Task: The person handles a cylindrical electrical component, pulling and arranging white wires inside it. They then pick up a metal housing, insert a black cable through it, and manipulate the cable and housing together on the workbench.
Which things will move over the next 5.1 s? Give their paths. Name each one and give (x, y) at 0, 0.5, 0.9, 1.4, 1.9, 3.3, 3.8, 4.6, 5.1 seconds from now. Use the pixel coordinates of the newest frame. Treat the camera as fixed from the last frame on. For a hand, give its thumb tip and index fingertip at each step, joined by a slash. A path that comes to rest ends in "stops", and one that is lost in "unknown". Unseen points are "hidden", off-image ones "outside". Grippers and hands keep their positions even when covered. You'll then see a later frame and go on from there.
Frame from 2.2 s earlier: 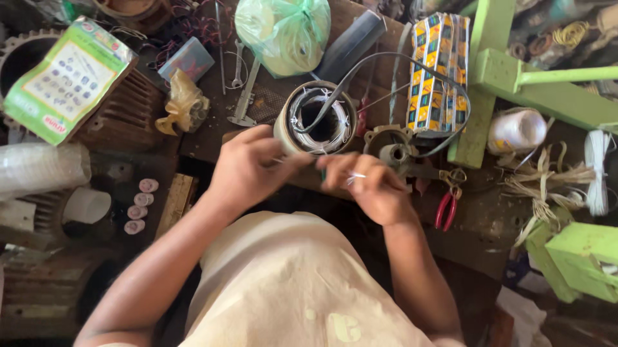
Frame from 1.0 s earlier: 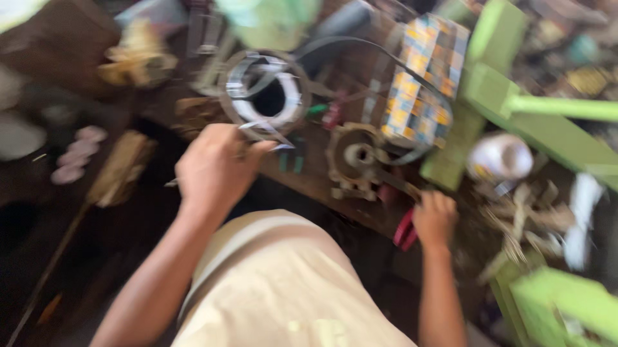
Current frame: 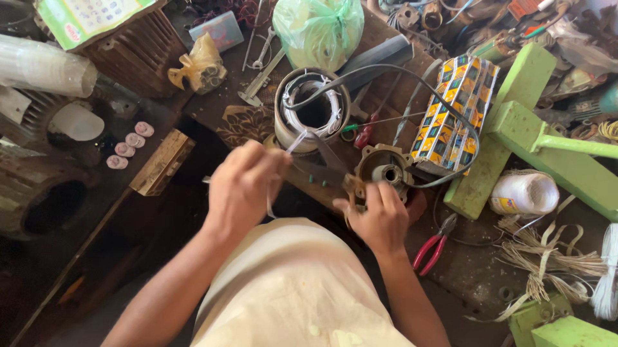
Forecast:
cylindrical motor stator with white windings: (312, 108) (312, 108) (312, 108) (312, 108) (312, 108) (310, 109) (321, 115) (313, 120) (317, 121)
white binding string: (293, 147) (294, 167) (248, 205) (408, 253) (357, 195) hidden (466, 281) stops
brass-handled scissors: (346, 178) (324, 156) (413, 218) (438, 229) (436, 223) hidden (442, 235) stops
left hand: (282, 167)/(282, 160) (286, 183)/(286, 173) (260, 202)/(248, 202) (413, 266)/(422, 254) (341, 218)/(359, 194) (303, 138)/(302, 123) (327, 131)/(330, 104) (249, 113)/(247, 104) (247, 96)/(244, 83)
right hand: (334, 200)/(366, 193) (314, 179)/(349, 180) (392, 229)/(408, 233) (443, 240)/(453, 223) (443, 238)/(436, 232) (348, 107)/(350, 120) (361, 157)/(357, 154) (290, 140)/(300, 123) (281, 134)/(293, 118)

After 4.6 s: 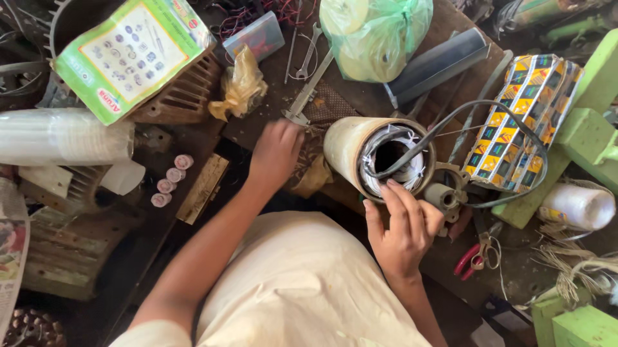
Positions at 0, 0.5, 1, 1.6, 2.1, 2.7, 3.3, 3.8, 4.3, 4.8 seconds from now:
steel vernier caliper: (309, 89) (310, 78) (292, 168) (299, 182) (344, 249) (365, 289) (358, 310) (355, 304) (360, 290) (350, 275)
small clear plastic case: (255, 39) (255, 39) (255, 39) (255, 39) (301, 20) (343, 280) (339, 296) (333, 290) (339, 280) (330, 269)
brown and yellow patterned cloth: (314, 169) (314, 169) (314, 169) (314, 169) (314, 169) (314, 169) (294, 152) (314, 121) stops
left hand: (302, 138)/(300, 129) (291, 109)/(289, 95) (273, 200)/(270, 178) (267, 100)/(271, 98) (286, 51)/(277, 31) (288, 199)/(290, 186) (314, 183)/(309, 180) (260, 164)/(251, 152) (316, 200)/(318, 186) (301, 202)/(308, 186)
right hand: (369, 198)/(385, 186) (354, 185)/(374, 177) (309, 191)/(292, 173) (287, 170)/(295, 153) (328, 245)/(349, 226) (346, 294)/(353, 286) (342, 312)/(351, 296) (339, 305)/(348, 290) (345, 294)/(353, 282) (337, 283)/(342, 274)

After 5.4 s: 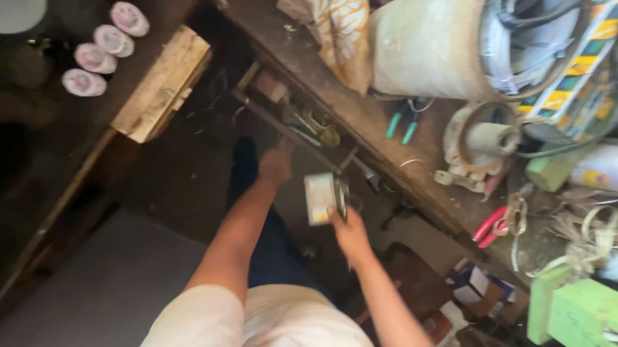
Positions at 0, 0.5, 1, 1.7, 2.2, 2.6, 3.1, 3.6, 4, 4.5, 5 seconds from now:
steel vernier caliper: (342, 198) (276, 131) (268, 112) hidden hidden hidden hidden hidden hidden hidden hidden
small clear plastic case: (321, 199) (264, 100) (262, 96) hidden hidden hidden hidden hidden hidden hidden hidden
wooden drawer: (295, 120) (281, 130) (278, 131) hidden hidden hidden hidden hidden hidden hidden hidden
brown and yellow patterned cloth: (340, 39) (340, 39) (340, 39) (340, 39) (340, 39) (340, 39) (340, 39) (340, 39) (340, 39) outside (411, 72)
left hand: (287, 163)/(288, 134) (272, 196)/(267, 176) (284, 163)/(276, 159) outside outside (168, 19)/outside (154, 86)/(130, 42) unknown
right hand: (330, 211)/(331, 206) (270, 112)/(281, 98) (298, 168)/(300, 156) (368, 135)/(362, 112) (314, 89)/(303, 74) (380, 56)/(373, 13) outside unknown

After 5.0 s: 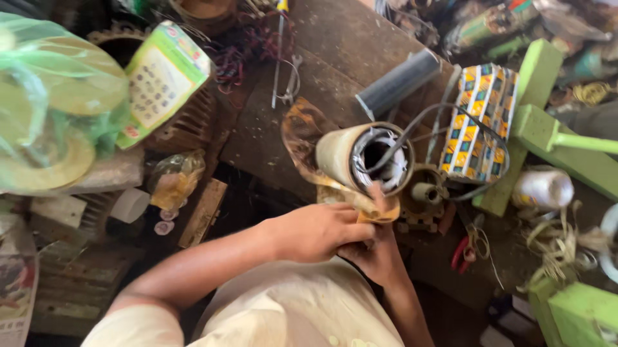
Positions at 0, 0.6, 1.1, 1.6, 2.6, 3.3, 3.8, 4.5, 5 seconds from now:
cylindrical motor stator with white windings: (369, 158) (369, 158) (369, 158) (369, 158) (369, 158) (369, 158) (390, 164) (371, 160) (371, 160)
brown and yellow patterned cloth: (333, 188) (330, 195) (332, 199) (334, 206) (332, 219) (313, 193) stops
bundle of red and black wires: (246, 50) (275, 20) hidden hidden hidden hidden hidden hidden hidden
yellow-handled screwdriver: (280, 39) (280, 39) (280, 39) (279, 35) (269, 68) stops
small steel wrench: (293, 81) (293, 81) (293, 81) (279, 60) (223, 62) stops
black flat cable: (454, 106) (454, 106) (454, 106) (454, 106) (454, 106) (454, 106) (464, 116) (482, 100) (470, 152)
left hand: (342, 229)/(360, 216) (274, 45)/(256, 25) outside (276, 65)/(264, 57) (317, 141)/(309, 121) (319, 166)/(319, 155) (415, 203)/(421, 199) (427, 269)/(434, 259) (512, 264)/(496, 252)
right hand: (354, 233)/(362, 210) (357, 230)/(358, 228) (357, 238)/(362, 228) (364, 247)/(363, 242) (369, 259)/(373, 246) (397, 239)/(403, 220) (475, 199)/(466, 192) (447, 235)/(445, 235) (462, 248)/(456, 239)

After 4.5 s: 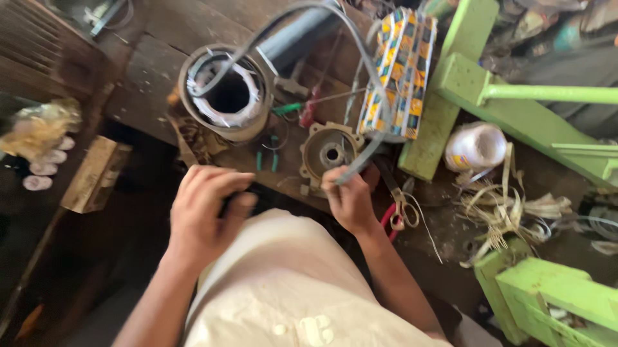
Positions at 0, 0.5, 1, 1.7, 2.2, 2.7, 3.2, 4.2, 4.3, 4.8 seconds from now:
black flat cable: (338, 13) (314, 69) (186, 139) (144, 159) (129, 151) (109, 176) (115, 192) (328, 156) (321, 152) (138, 217)
round cast metal housing: (331, 155) (331, 155) (331, 155) (331, 155) (331, 155) (331, 155) (331, 155) (338, 124) (342, 127) (354, 137)
green-handled needle tool: (288, 108) (288, 108) (288, 108) (343, 70) (368, 125) (389, 169) stops
left hand: (251, 195)/(250, 180) (369, 196)/(348, 182) (276, 196)/(263, 195) (243, 208)/(236, 204) (260, 201)/(237, 201) (275, 224)/(246, 231) (262, 232)/(236, 240) (332, 158)/(329, 162) (322, 146)/(320, 150) (317, 150)/(303, 153)
right hand: (328, 181)/(331, 183) (351, 197)/(346, 189) (379, 164)/(375, 158) (364, 115)/(365, 107) (378, 172)/(384, 163) (344, 109)/(354, 103) (370, 71)/(358, 86) (401, 80)/(392, 88) (406, 86)/(395, 97) (406, 77)/(396, 91)

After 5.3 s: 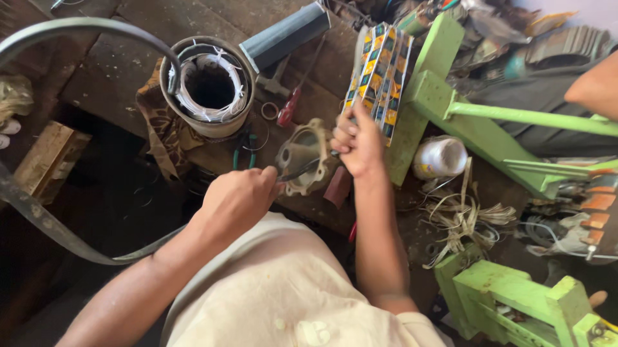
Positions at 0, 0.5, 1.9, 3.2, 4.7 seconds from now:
black flat cable: (68, 241) (92, 169) (147, 278) (158, 290) (176, 290)
round cast metal housing: (305, 157) (304, 152) (304, 152) (291, 163) (293, 160)
left hand: (281, 187)/(264, 188) (305, 189)/(307, 188) (282, 151)/(284, 144) (327, 126)/(312, 119) (329, 119)/(314, 117)
right hand: (364, 100)/(353, 114) (358, 110)/(355, 106) (315, 187)/(317, 197) (317, 168)/(320, 174) (312, 167)/(316, 173)

